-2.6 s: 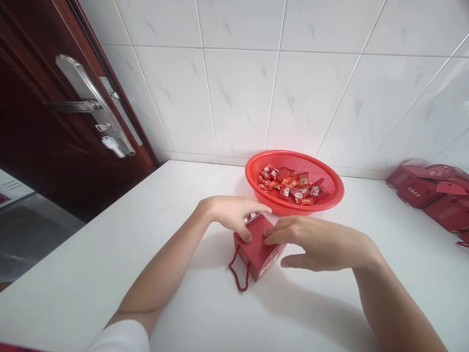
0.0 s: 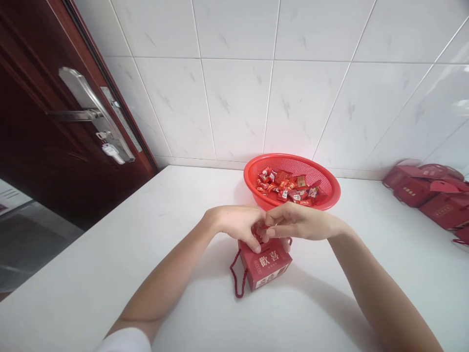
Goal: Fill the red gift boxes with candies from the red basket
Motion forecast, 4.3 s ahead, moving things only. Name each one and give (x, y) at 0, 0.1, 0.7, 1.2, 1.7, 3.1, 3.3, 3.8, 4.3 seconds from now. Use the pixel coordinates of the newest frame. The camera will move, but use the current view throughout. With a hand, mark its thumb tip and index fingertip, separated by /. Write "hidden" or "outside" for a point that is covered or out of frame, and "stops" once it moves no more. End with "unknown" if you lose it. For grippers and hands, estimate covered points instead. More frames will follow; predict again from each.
red gift box with cord handles: (265, 259) (264, 259) (265, 261) (267, 267) (286, 235) (284, 230) (283, 235) (280, 236) (292, 236)
left hand: (260, 254)/(261, 245) (260, 255)/(262, 244) (241, 277)/(239, 252) (229, 236)/(233, 221) (275, 205)/(284, 181) (278, 189)/(285, 176) (278, 199)/(291, 187) (281, 195)/(291, 195) (291, 187)/(293, 181)
right hand: (265, 237)/(271, 242) (265, 244)/(272, 247) (267, 248)/(279, 250) (267, 238)/(277, 243) (314, 189)/(311, 201) (286, 186)/(288, 196) (283, 190)/(284, 200) (277, 202)/(289, 212) (295, 179)/(301, 194)

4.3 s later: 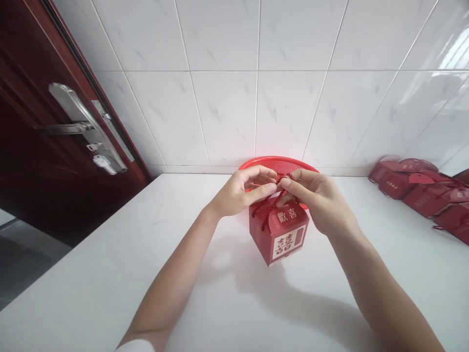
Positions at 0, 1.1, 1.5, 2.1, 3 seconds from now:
red gift box with cord handles: (279, 231) (286, 227) (284, 229) (283, 232) (292, 244)
left hand: (277, 186)/(279, 180) (285, 228)/(288, 211) (283, 230)/(285, 210) (280, 240)/(284, 216) (296, 254)/(281, 231)
right hand: (278, 178)/(286, 192) (304, 165)/(297, 168) (296, 171)/(287, 172) (291, 195)/(290, 199) (300, 216)/(314, 213)

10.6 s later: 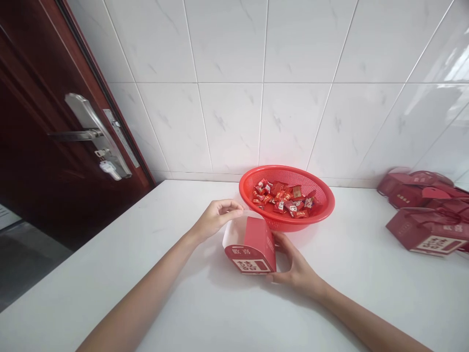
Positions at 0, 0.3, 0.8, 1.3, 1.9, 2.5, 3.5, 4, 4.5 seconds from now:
handful of wrapped candies: hidden hidden (267, 186) (266, 191) (266, 190) hidden (282, 191) (283, 191) hidden
left hand: (246, 210)/(243, 216) (252, 217)/(252, 222) (269, 188)/(266, 188) (270, 197)/(268, 195) (271, 195)/(270, 193) unknown
right hand: (266, 277)/(266, 230) (269, 279)/(267, 228) (275, 258)/(267, 234) stops

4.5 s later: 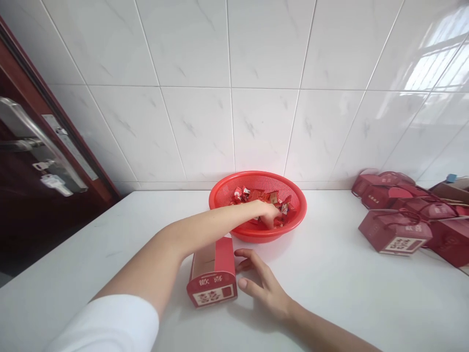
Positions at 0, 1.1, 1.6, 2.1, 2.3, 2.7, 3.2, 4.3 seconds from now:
handful of wrapped candies: hidden (275, 203) (264, 196) (253, 190) (251, 187) (247, 188) hidden (255, 191)

